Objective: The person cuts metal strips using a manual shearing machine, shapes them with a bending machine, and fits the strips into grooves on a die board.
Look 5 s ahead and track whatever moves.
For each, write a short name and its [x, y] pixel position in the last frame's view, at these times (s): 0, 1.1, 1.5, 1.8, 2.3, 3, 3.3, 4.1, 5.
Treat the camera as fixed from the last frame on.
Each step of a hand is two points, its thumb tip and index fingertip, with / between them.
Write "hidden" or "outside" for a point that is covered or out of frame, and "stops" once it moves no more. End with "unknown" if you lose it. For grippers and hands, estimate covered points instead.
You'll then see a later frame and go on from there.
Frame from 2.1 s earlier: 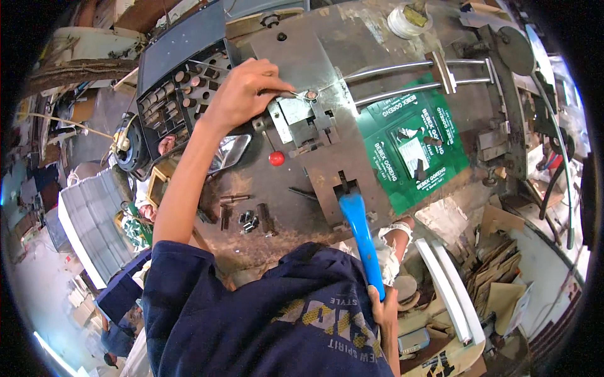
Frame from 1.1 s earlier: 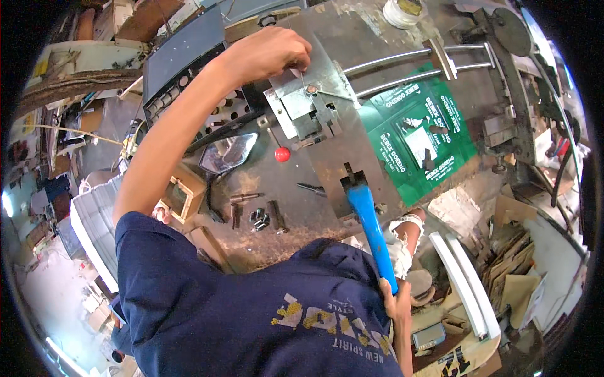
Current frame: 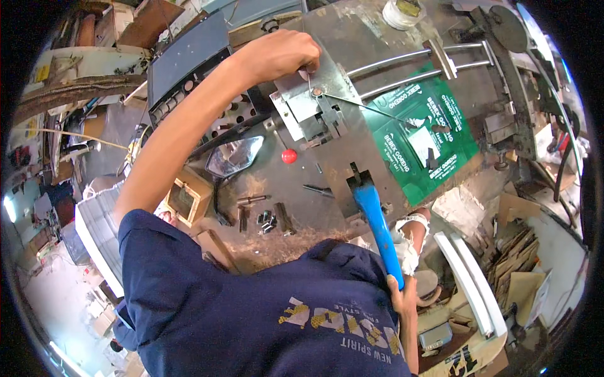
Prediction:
bent steel strip: [338, 98] [222, 184] hidden hidden hidden hidden hidden hidden hidden
blue bender lever: [380, 234] [382, 251] [386, 250] stops
locking lever with red ball knob: [289, 156] [289, 156] [290, 157] [258, 122] [256, 113] [253, 101] stops
cylindrical steel mandrel die: [317, 91] [317, 91] [317, 91] [317, 91] [305, 99] [294, 205] [294, 214] stops
cylindrical steel mandrel die: [284, 218] hidden hidden hidden hidden hidden hidden [271, 208] [290, 105]
dark steel die block: [327, 109] [327, 109] [327, 109] [327, 109] [322, 103] [415, 140] [374, 116] hidden hidden
left hand: [297, 68]/[306, 65] [257, 209]/[253, 213] [281, 152]/[286, 158] [268, 120]/[272, 137] [316, 96]/[317, 83] [296, 206]/[296, 198] [304, 216]/[302, 209] [282, 216]/[271, 203] [274, 127]/[284, 112]
right hand: [388, 277]/[398, 264] [392, 287]/[398, 304] [422, 161]/[435, 159] [427, 163]/[427, 159] [324, 119]/[337, 102] [416, 136]/[424, 140] [384, 99]/[382, 102] [333, 82]/[353, 93] [372, 198]/[374, 184]

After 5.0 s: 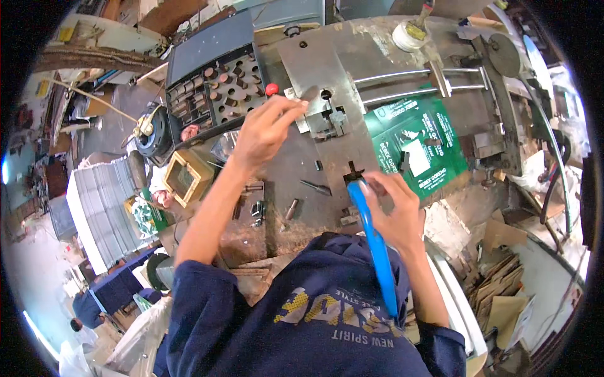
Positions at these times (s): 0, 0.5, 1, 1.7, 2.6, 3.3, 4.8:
bent steel strip: hidden hidden hidden [240, 149] [152, 199] [399, 115] [317, 79]
locking lever with red ball knob: [272, 90] [268, 77] [266, 67] [297, 146] stops
cylindrical steel mandrel die: [308, 95] [331, 93] stops
left hand: [288, 116]/[299, 103] [313, 92]/[335, 95] [275, 71]/[267, 62] [257, 157]/[251, 156] [109, 233]/[149, 208] [312, 185]/[282, 172] [289, 119]/[285, 107]
right hand: [368, 190]/[371, 178] [400, 258]/[403, 243] [398, 249]/[399, 236] [404, 242]/[406, 228] [382, 264]/[292, 181] [389, 132]/[379, 119] [379, 268]/[382, 276]

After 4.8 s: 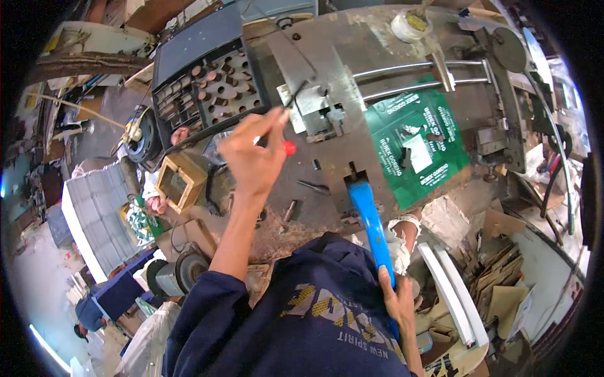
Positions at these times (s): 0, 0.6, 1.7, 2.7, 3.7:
bent steel strip: [311, 75] [109, 183] [324, 75] stops
blue bender lever: [376, 236] [383, 275] [378, 235] [374, 235] [372, 235]
left hand: [282, 119]/[277, 107] [118, 187]/[111, 186] [302, 136]/[309, 117] stops
right hand: [380, 269]/[382, 275] [189, 204]/[156, 148] [386, 280]/[390, 295] [384, 283]/[390, 289] [384, 282]/[388, 285]

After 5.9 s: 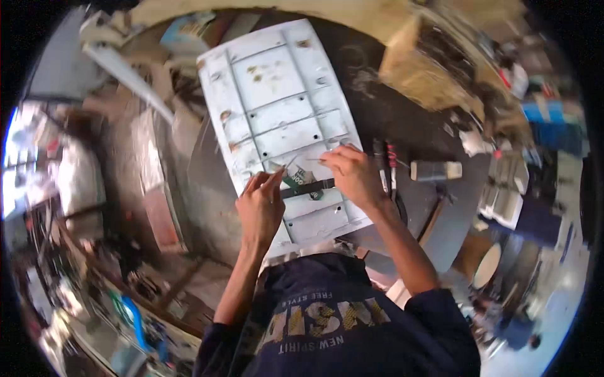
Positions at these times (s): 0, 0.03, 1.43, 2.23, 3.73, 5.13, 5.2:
bent steel strip: [302, 156] [299, 156] [278, 133] [278, 133] [181, 165] hidden hidden
left hand: [269, 187]/[277, 171] [273, 184]/[283, 165] [266, 167]/[265, 143] [264, 167]/[264, 143] [225, 198]/[213, 189] [171, 375]/[172, 366] outside/[173, 370]
right hand: [325, 167]/[318, 161] [328, 159]/[321, 155] [310, 129]/[296, 122] [309, 127]/[295, 121] [260, 156]/[243, 152] [129, 317]/[130, 305] [125, 324]/[128, 313]

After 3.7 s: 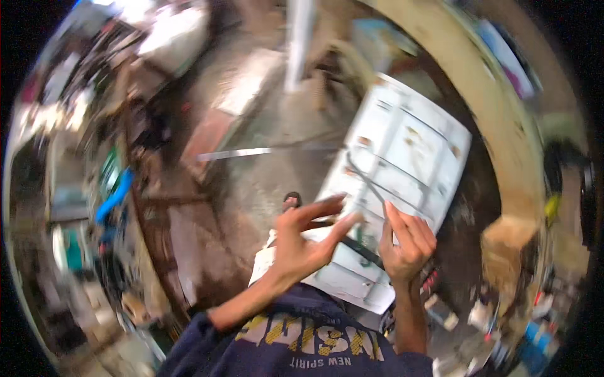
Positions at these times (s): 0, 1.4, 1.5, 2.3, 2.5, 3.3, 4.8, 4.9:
blue bender lever: hidden [127, 191] [121, 193] [95, 208] stops
cylindrical steel mandrel die: hidden [93, 225] [93, 225] hidden hidden [130, 288] hidden hidden
dark steel die block: hidden hidden hidden [86, 226] [101, 185] [128, 173] hidden hidden
left hand: [350, 219]/[344, 198] [99, 239]/[108, 235] [96, 242]/[105, 239] [94, 236]/[102, 231] [103, 234]/[107, 243] [129, 284]/[129, 286] [132, 272]/[130, 273] [132, 273]/[129, 274]
right hand: [393, 215]/[391, 202] [125, 176]/[136, 168] [115, 177]/[127, 171] [87, 229]/[87, 221] [100, 191]/[104, 182] [129, 174]/[127, 168] [91, 220]/[92, 211] [90, 221]/[91, 212]

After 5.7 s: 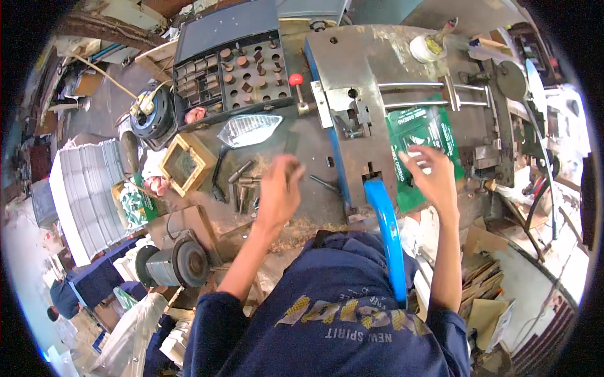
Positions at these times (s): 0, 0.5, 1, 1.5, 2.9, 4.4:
bent steel strip: hidden hidden hidden hidden [341, 97] [345, 76]
blue bender lever: [391, 238] [391, 238] [391, 238] [391, 238] [378, 233] [375, 227]
locking lever with red ball knob: [295, 80] [295, 80] [284, 75] [311, 140] hidden [310, 140]
cylindrical steel mandrel die: [293, 170] [352, 89] stops
left hand: [297, 170]/[295, 164] [348, 90]/[358, 80] [294, 71]/[282, 78] [311, 150]/[315, 143] [340, 110]/[334, 108] [333, 151]/[330, 144]
right hand: [404, 156]/[413, 147] [413, 199]/[419, 193] [333, 127]/[335, 119] [341, 160]/[344, 141] [378, 271]/[381, 277] [382, 260]/[378, 259]

